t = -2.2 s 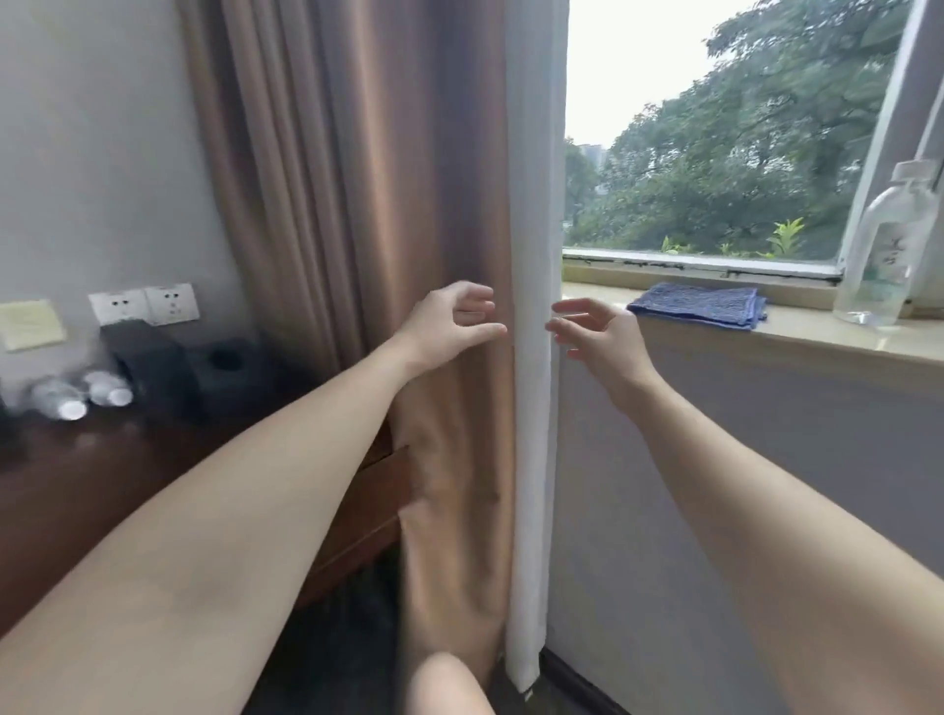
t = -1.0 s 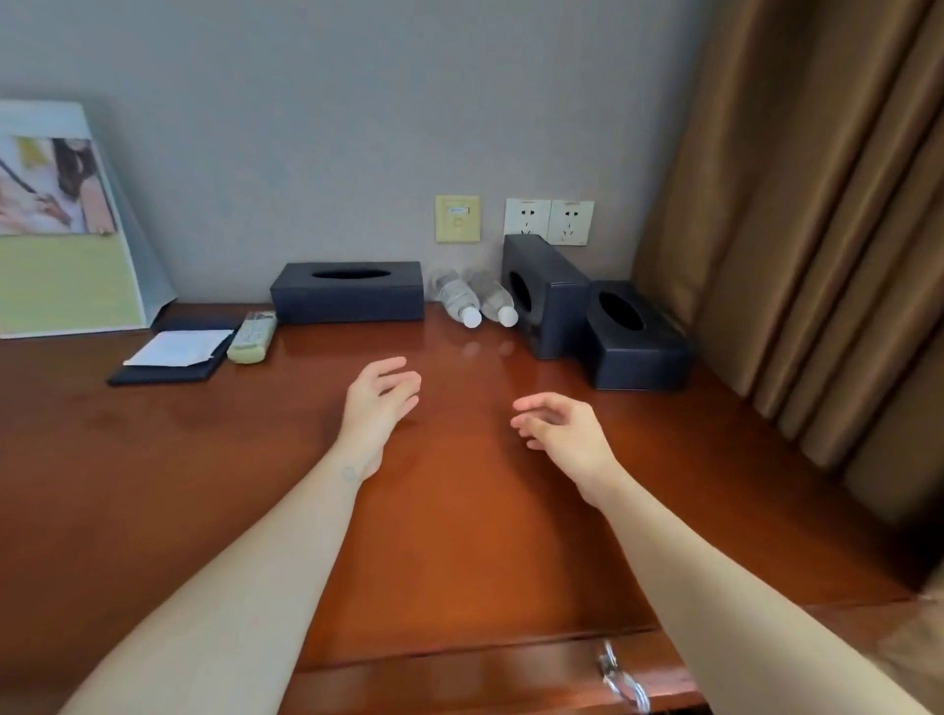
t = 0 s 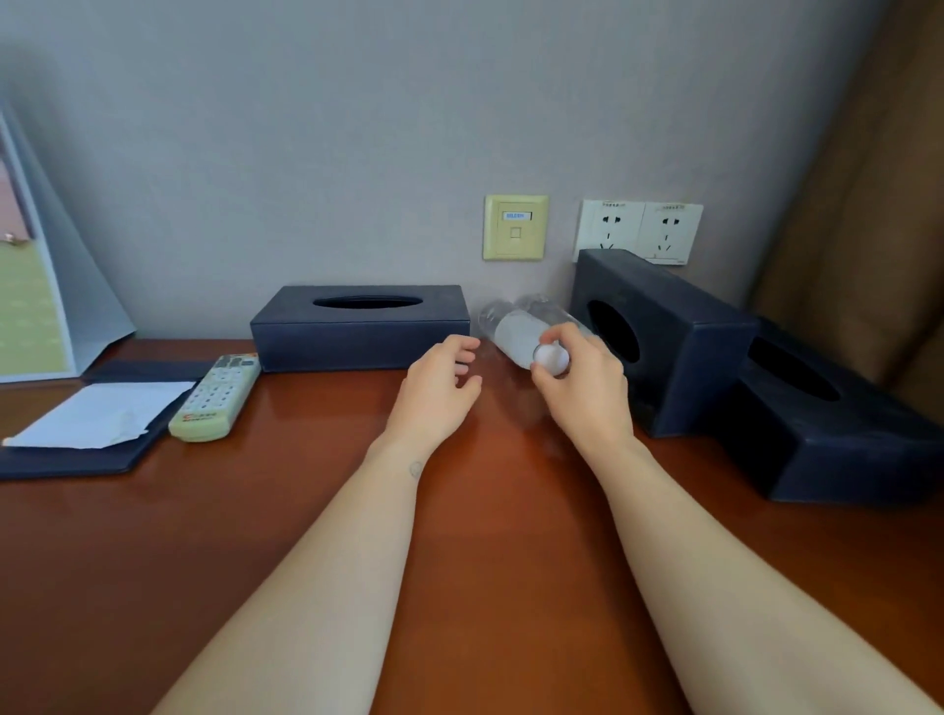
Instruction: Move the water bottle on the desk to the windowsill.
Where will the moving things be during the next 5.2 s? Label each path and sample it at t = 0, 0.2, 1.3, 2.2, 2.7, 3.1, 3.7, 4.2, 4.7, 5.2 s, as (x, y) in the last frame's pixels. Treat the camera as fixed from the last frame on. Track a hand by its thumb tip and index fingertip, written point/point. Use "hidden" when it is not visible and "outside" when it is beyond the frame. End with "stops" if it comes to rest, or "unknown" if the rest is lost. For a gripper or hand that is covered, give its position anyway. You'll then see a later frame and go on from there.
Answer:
clear water bottle with white cap: (518, 333) (535, 352) outside hidden hidden hidden hidden hidden hidden hidden
left hand: (475, 375)/(477, 340) (487, 392)/(481, 341) outside/(797, 664) unknown
right hand: (541, 362)/(542, 342) (561, 380)/(571, 358) outside unknown

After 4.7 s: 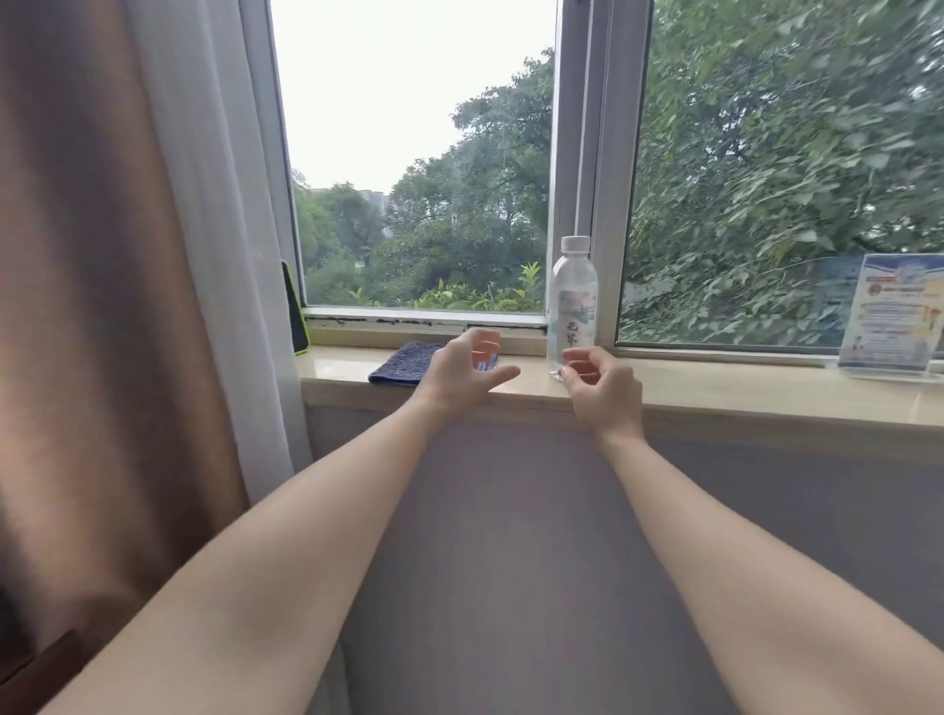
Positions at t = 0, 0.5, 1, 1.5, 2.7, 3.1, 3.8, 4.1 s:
left hand: (516, 371)/(499, 340) (284, 417)/(267, 374) outside outside outside outside outside outside
right hand: (566, 368)/(561, 357) (347, 402)/(340, 389) outside outside outside outside outside outside

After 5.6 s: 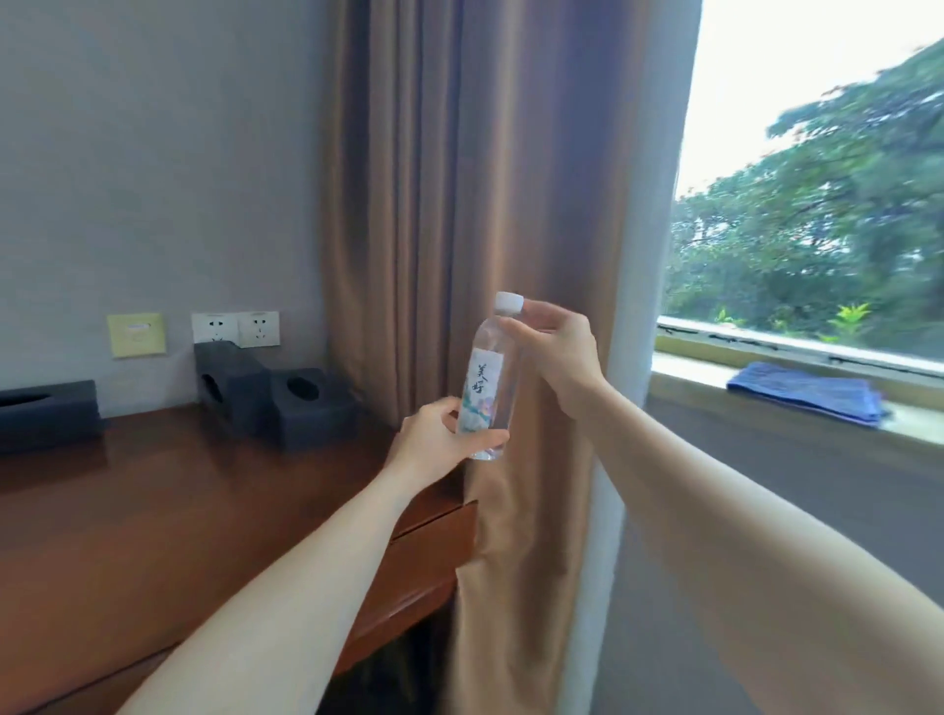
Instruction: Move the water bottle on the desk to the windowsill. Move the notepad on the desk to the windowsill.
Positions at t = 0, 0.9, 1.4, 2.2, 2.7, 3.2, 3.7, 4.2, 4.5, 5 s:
clear water bottle with white cap: (490, 380) outside outside outside outside outside hidden hidden hidden hidden
left hand: (508, 431)/(485, 416) outside outside outside (915, 414)/(863, 368) (618, 399)/(588, 363) (394, 424)/(370, 388) (165, 472)/(136, 439) outside outside
right hand: (498, 319)/(502, 308) outside outside outside outside (665, 367)/(661, 359) (450, 393)/(440, 381) (243, 433)/(231, 422) (82, 507)/(62, 500) outside

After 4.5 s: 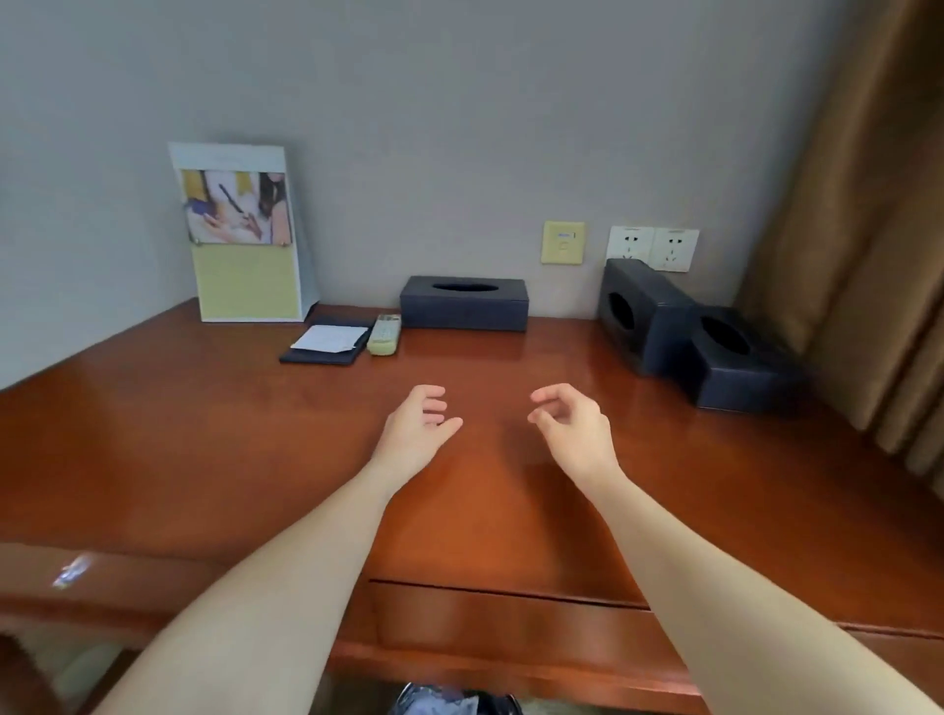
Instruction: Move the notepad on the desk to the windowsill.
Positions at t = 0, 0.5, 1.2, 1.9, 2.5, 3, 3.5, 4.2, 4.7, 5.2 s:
small white paper scrap: hidden hidden (328, 348) (349, 390) (380, 527) outside outside hidden hidden hidden
left hand: (460, 413)/(446, 386) (272, 339)/(263, 326) (307, 345)/(309, 338) (342, 389)/(345, 389) (368, 528)/(375, 529) outside outside outside outside outside
right hand: (541, 410)/(529, 397) (385, 375)/(376, 367) (344, 346)/(343, 345) (354, 390)/(350, 389) (397, 519)/(384, 521) outside/(457, 698) outside outside outside outside

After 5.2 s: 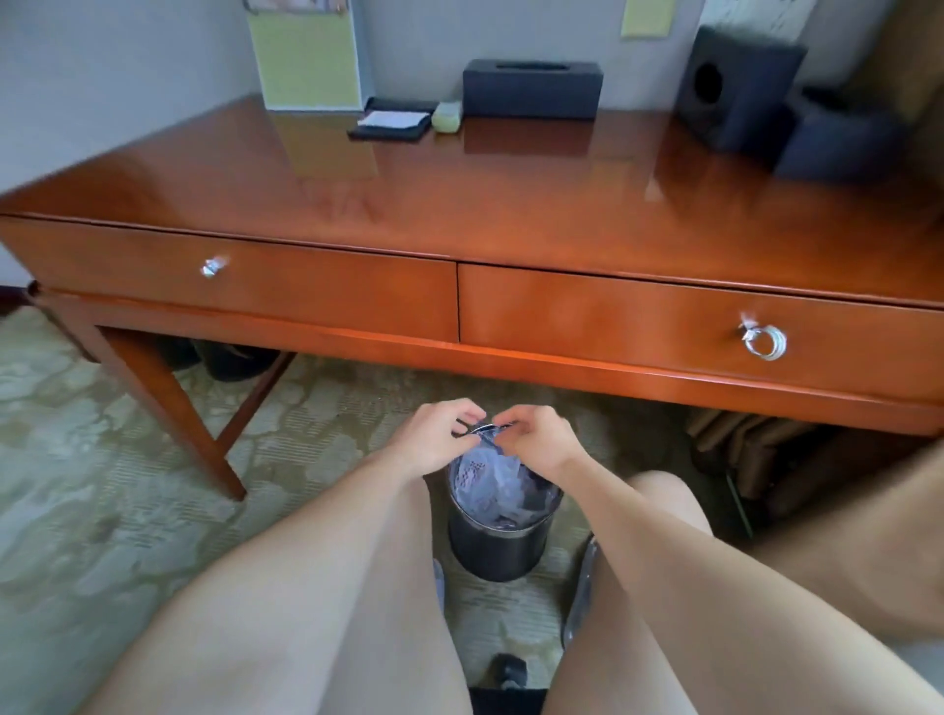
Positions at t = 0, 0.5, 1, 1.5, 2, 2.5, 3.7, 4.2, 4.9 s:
dark notepad holder with white paper: (394, 121) (394, 121) (394, 121) (394, 121) (394, 122) (401, 129) outside hidden hidden
left hand: (475, 439)/(483, 419) (387, 272)/(397, 262) (356, 182)/(363, 180) (342, 125)/(343, 121) (370, 131)/(371, 127) (375, 119)/(375, 131) outside unknown
right hand: (508, 440)/(490, 428) (484, 278)/(456, 277) (441, 172)/(433, 172) (421, 130)/(416, 119) (416, 125)/(408, 124) (429, 110)/(422, 123) outside unknown

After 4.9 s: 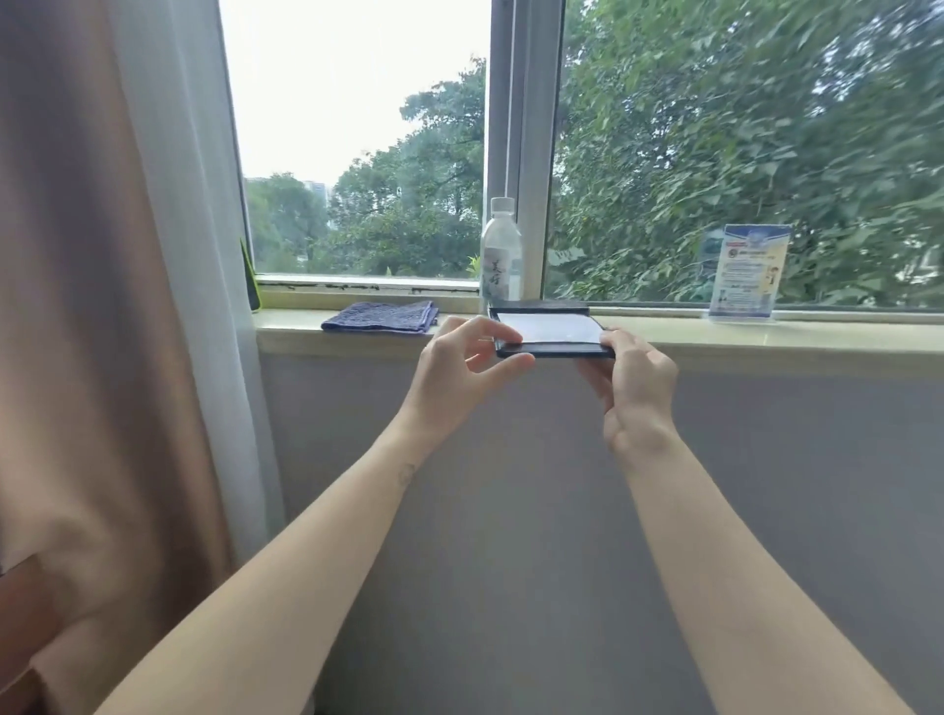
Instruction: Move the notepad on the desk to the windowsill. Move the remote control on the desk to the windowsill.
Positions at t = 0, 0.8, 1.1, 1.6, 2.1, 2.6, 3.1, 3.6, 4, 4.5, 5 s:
dark notepad holder with white paper: (550, 330) (578, 325) (570, 319) (561, 319) (558, 327) hidden hidden hidden hidden hidden hidden
left hand: (531, 360)/(522, 345) (563, 333)/(550, 330) (535, 329)/(542, 328) (534, 347)/(548, 325) (333, 360)/(352, 351) outside unknown
right hand: (596, 340)/(590, 331) (608, 340)/(619, 329) (612, 331)/(605, 331) (593, 335)/(582, 321) (392, 362)/(376, 358) outside unknown

